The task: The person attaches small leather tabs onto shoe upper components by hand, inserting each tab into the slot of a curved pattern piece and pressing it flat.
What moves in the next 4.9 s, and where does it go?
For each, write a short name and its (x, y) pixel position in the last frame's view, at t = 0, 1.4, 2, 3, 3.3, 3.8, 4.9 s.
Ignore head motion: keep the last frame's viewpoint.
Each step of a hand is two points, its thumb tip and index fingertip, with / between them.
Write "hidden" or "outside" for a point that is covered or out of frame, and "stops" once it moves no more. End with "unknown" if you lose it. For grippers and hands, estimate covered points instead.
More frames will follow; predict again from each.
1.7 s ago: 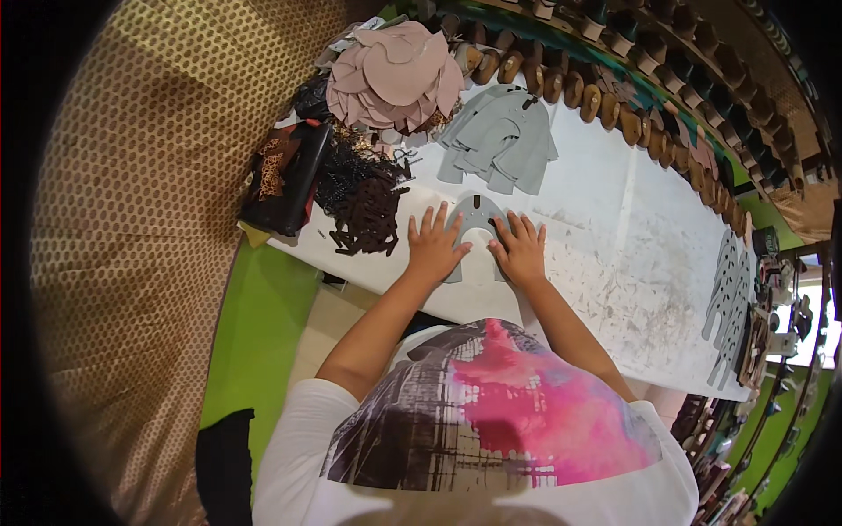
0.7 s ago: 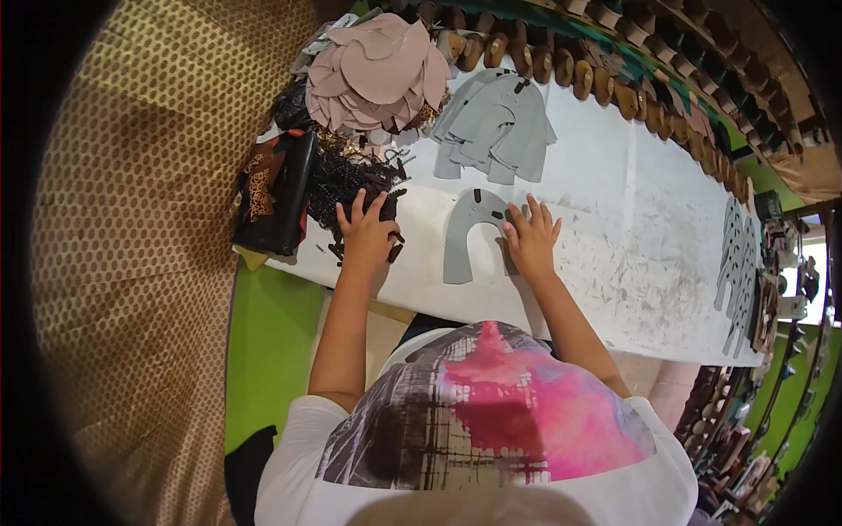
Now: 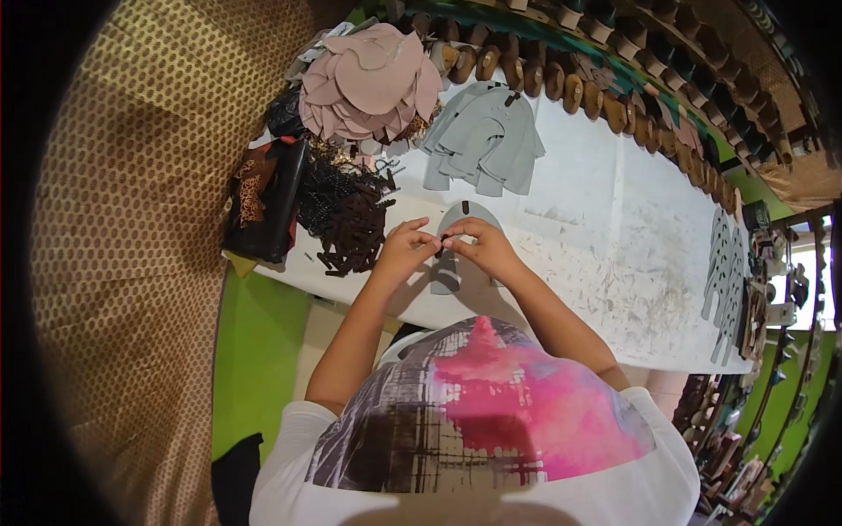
grey U-shaped shoe upper piece: (466, 217) (465, 220) (469, 225) (468, 232) (469, 234) (468, 232) (466, 225)
small dark brown leather tab: (442, 242) (455, 230) (461, 226) (454, 234) (454, 237) (455, 235) (458, 229)
left hand: (436, 244)/(435, 241) (449, 234)/(444, 233) (450, 247)/(454, 235) (457, 261)/(454, 236) stops
right hand: (449, 243)/(447, 236) (469, 224)/(472, 198) (464, 236)/(465, 224) (461, 223)/(457, 222) (464, 228)/(462, 226) (465, 222)/(462, 219) (457, 228)/(465, 220)

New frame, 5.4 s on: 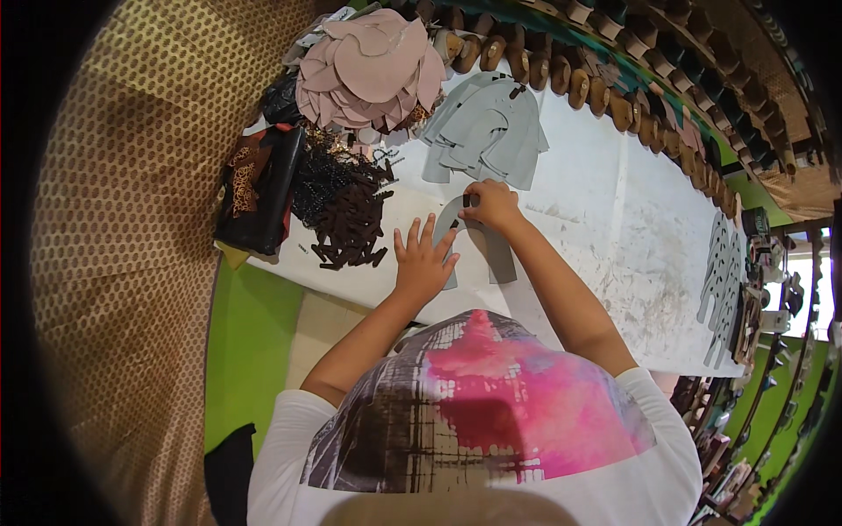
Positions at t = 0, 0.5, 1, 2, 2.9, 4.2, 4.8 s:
right hand: (461, 218)/(468, 197) (462, 211)/(471, 195) (460, 204)/(458, 206) (467, 210)/(461, 209) (464, 233)/(460, 217) unknown

